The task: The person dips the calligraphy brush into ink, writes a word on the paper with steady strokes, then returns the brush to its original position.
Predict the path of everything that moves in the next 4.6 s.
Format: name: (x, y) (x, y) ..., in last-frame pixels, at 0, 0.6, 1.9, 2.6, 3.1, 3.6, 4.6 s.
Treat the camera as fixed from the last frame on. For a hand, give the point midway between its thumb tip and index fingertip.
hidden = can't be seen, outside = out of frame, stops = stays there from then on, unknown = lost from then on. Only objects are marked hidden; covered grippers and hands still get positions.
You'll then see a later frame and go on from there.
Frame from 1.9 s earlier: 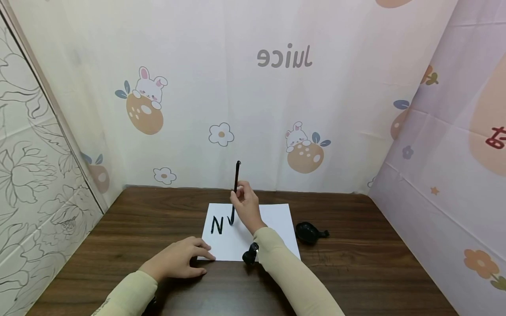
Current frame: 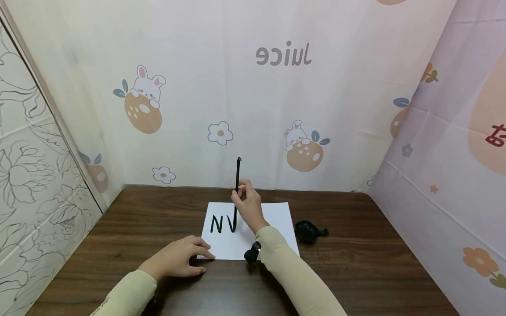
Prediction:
black calligraphy brush: (236, 192) (238, 192) (242, 189) (245, 187) (248, 185) (252, 186) (251, 189)
right hand: (241, 190) (242, 190) (247, 187) (250, 185) (254, 183) (258, 184) (257, 186)

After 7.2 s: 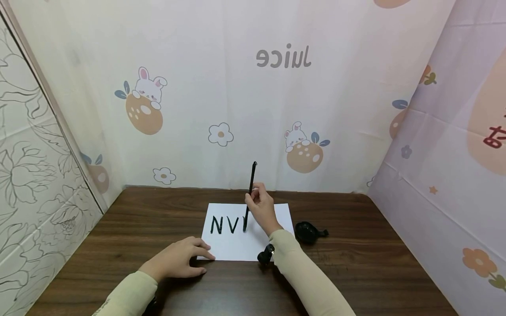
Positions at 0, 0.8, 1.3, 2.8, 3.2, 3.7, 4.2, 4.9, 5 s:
black calligraphy brush: (250, 196) (249, 197) (255, 191) (261, 189) (260, 190) (260, 192) stops
right hand: (255, 193) (255, 194) (262, 186) (267, 187) (266, 189) stops

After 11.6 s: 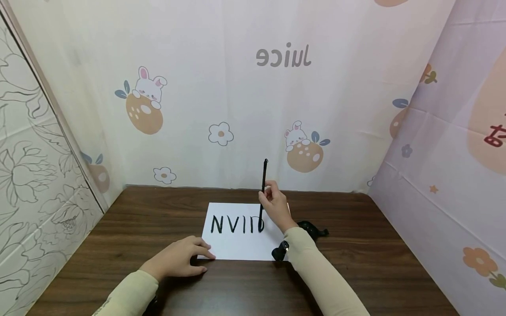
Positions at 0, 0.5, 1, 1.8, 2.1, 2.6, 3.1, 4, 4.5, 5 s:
black calligraphy brush: (263, 195) (262, 195) (262, 195) (265, 192) (267, 191) (273, 188) (282, 187) stops
right hand: (268, 190) (268, 190) (268, 189) (271, 187) (274, 186) (281, 183) (289, 184) (289, 186) stops

